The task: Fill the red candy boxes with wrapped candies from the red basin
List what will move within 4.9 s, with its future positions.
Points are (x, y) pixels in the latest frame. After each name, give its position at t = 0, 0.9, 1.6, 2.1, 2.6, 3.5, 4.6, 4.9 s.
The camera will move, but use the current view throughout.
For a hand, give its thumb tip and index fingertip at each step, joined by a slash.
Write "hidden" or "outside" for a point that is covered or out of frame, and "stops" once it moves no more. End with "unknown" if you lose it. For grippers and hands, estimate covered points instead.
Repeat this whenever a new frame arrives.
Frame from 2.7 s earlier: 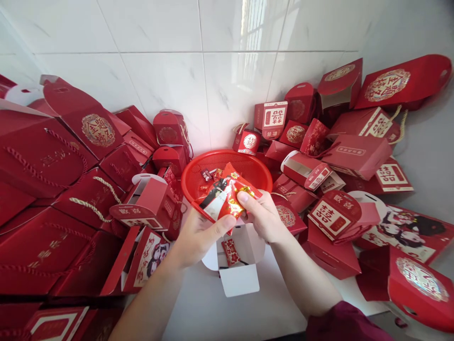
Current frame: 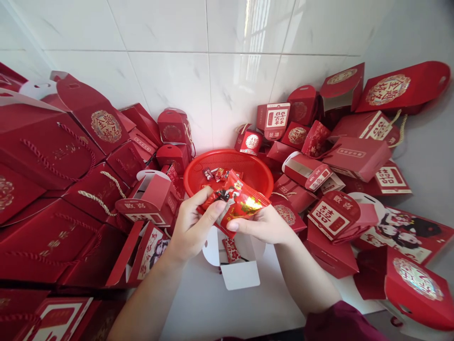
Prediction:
large red snack packet with cartoon couple: (234, 203) (235, 218) (236, 247) (236, 247) (236, 247) (236, 247) hidden hidden
red candy box with rounded flaps: (234, 249) (234, 249) (238, 254) (235, 249) (236, 247) (238, 250) (235, 261) (228, 266)
left hand: (223, 200)/(219, 212) (224, 204)/(222, 191) (225, 236)/(226, 232) (222, 244)/(226, 240) (219, 240)/(227, 236) (212, 231)/(221, 217) (212, 278)/(231, 243) (224, 236)/(226, 234)
right hand: (227, 227)/(229, 224) (237, 216)/(232, 211) (256, 188)/(250, 189) unknown

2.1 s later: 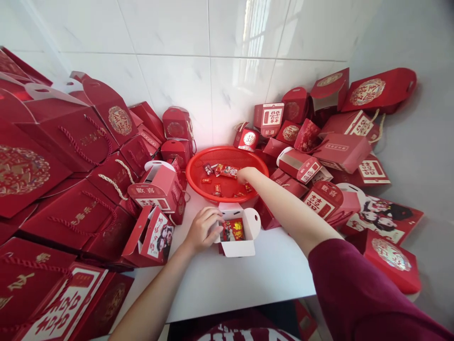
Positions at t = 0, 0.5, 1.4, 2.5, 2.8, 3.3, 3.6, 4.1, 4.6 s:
red candy box with rounded flaps: (233, 232) (234, 230) (236, 232) (233, 240) (227, 245) (234, 246) (220, 154) (169, 135) (171, 134)
left hand: (221, 226)/(225, 224) (218, 223)/(225, 221) (213, 216)/(221, 205) (213, 247)/(229, 225) (223, 219)/(225, 219) (213, 210)/(218, 216) (219, 212)/(222, 219) (222, 216)/(225, 223) (224, 215)/(226, 223)

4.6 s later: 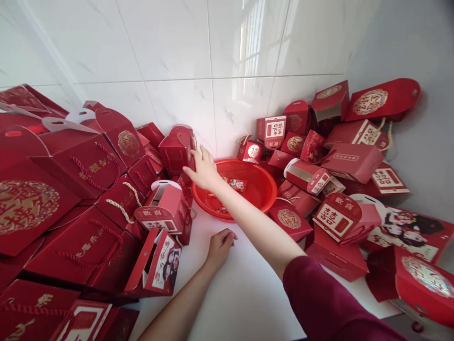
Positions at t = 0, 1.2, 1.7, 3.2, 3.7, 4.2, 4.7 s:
red candy box with gold emblem and cord handles: (289, 224) (247, 245) (246, 242) (253, 264) (254, 259) stops
left hand: (234, 233)/(237, 241) (209, 229)/(222, 222) (240, 255)/(239, 226) (253, 286)/(256, 239) (241, 266)/(241, 265) (254, 275)/(260, 243) (259, 290)/(247, 228)
right hand: (183, 168)/(191, 151) (264, 256)/(259, 212) (259, 250)/(254, 246) (260, 248)/(268, 246) (266, 242)/(271, 257) (258, 242)/(267, 246) (269, 304)/(253, 225)

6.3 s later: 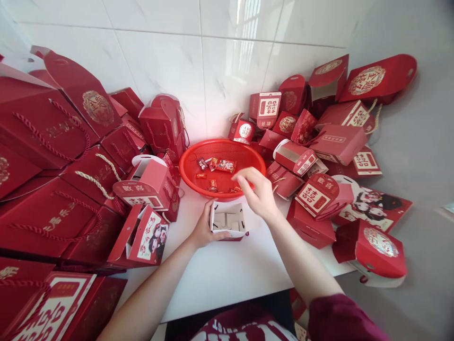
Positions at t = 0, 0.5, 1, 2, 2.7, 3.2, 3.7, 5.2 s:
small red wrapped candy: (213, 185) (213, 184) (213, 184) (229, 191) (227, 229) (227, 229) (227, 229) hidden
small dark red and silver wrapped candy: (203, 164) (203, 164) (203, 164) (203, 164) (203, 164) (203, 164) hidden (233, 226)

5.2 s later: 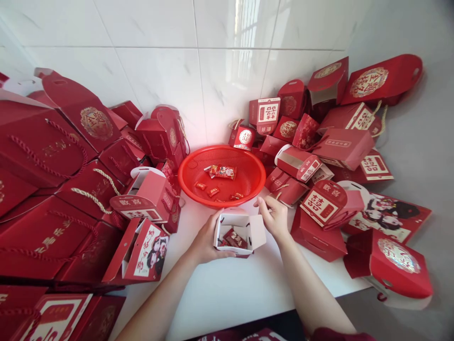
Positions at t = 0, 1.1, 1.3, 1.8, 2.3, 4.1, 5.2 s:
red candy sachet with white edges: (211, 171) (211, 171) (211, 171) (211, 171) (209, 174) (240, 169) (236, 177)
right hand: (259, 198)/(256, 208) (210, 169)/(212, 166) (215, 172)/(217, 169) (221, 176)/(224, 176) (207, 180)/(206, 177) (239, 168)/(234, 166) (239, 166)/(236, 181)

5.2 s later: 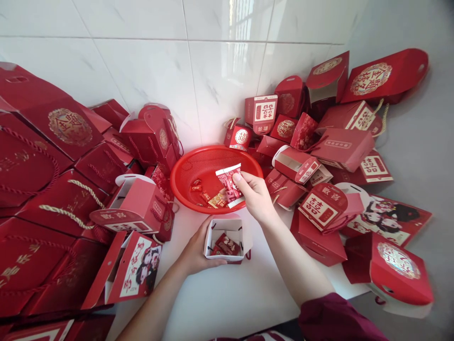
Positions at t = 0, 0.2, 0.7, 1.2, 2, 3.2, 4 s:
red candy sachet with white edges: (231, 186) (232, 187) (230, 190) (236, 195) (230, 201) (230, 213) (230, 214)
right hand: (234, 175)/(232, 189) (234, 176)/(234, 192) (233, 179)/(232, 193) (227, 188)/(224, 186) (218, 205)/(216, 186) (224, 193)/(217, 205) (223, 195)/(234, 210)

